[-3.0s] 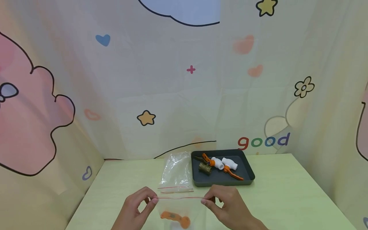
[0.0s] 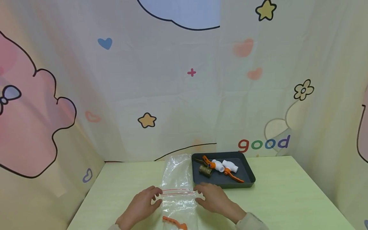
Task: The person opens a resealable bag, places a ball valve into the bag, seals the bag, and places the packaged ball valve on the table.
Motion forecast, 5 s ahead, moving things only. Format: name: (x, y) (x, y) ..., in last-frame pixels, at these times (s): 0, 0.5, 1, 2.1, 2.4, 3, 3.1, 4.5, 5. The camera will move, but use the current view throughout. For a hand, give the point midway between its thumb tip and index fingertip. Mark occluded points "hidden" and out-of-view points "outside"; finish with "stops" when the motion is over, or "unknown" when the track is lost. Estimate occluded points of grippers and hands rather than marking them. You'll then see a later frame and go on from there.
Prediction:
clear resealable bag with red strip: (178, 174) (178, 174) (178, 174) (178, 174) (178, 174) (176, 172) (175, 170) (191, 168) (196, 171)
left hand: (164, 192) (172, 184) (182, 179) (181, 183) (179, 180) (179, 172) (178, 169) (189, 160) (195, 163)

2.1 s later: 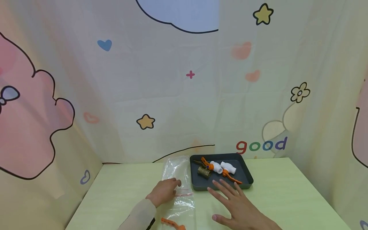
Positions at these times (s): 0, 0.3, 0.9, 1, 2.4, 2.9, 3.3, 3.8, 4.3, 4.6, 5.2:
clear resealable bag with red strip: (177, 175) (177, 175) (175, 172) (175, 170) (191, 167) (197, 169) (194, 167) (186, 171) (183, 176) (184, 176) (194, 172)
left hand: (179, 185) (178, 182) (177, 173) (177, 171) (188, 161) (194, 164) (198, 166) (201, 168) (200, 170) (195, 172) (185, 174)

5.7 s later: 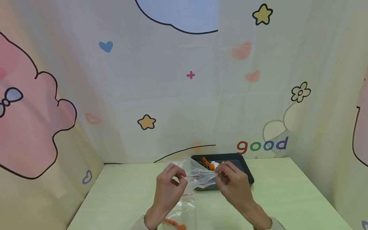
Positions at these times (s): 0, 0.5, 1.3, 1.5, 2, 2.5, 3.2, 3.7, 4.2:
clear resealable bag with red strip: (193, 174) (193, 183) (189, 191) (187, 192) (186, 193) (186, 194) stops
left hand: (184, 174) (187, 173) (184, 177) (182, 177) (181, 179) (182, 179) (184, 180) stops
right hand: (217, 171) (212, 175) (208, 180) (208, 180) (213, 171) (219, 165) (227, 169) (231, 176) (232, 177)

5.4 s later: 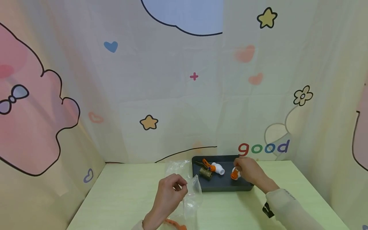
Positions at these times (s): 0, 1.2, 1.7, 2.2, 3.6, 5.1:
clear resealable bag with red strip: (189, 196) (190, 192) (190, 191) (190, 190) (195, 191) (197, 195)
white ball valve with orange handle: (235, 173) (224, 158) (211, 164) (201, 175) (203, 185) (199, 206)
left hand: (187, 182) (189, 177) (188, 175) (190, 174) (198, 173) (198, 169)
right hand: (234, 165) (229, 154) (221, 164) (209, 175) (204, 183) (207, 189)

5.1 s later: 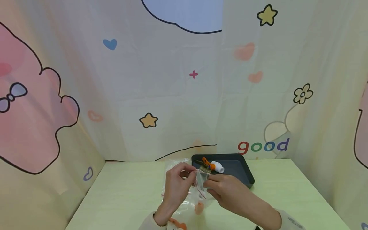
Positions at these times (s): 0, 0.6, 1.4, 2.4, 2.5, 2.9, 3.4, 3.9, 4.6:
clear resealable bag with red strip: (196, 194) (195, 185) (194, 183) (206, 191) (207, 194) (207, 198) (205, 202) stops
white ball valve with orange handle: (197, 204) (192, 194) (192, 192) (211, 201) (208, 203) (206, 206) (206, 210) (201, 209) (206, 210)
left hand: (197, 168) (190, 162) (187, 160) (189, 163) (194, 165) (205, 173) (205, 179) (203, 179) (205, 177)
right hand: (206, 187) (208, 188) (201, 180) (208, 173) (209, 174) (209, 175) (209, 178) stops

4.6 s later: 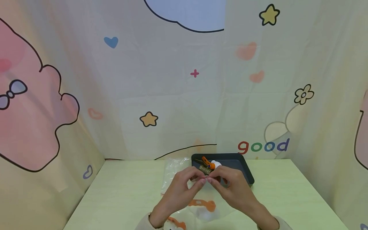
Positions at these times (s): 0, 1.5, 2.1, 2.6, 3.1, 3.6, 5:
left hand: (206, 176) (206, 177) (205, 177) (203, 178) (202, 178) (200, 179) (197, 180)

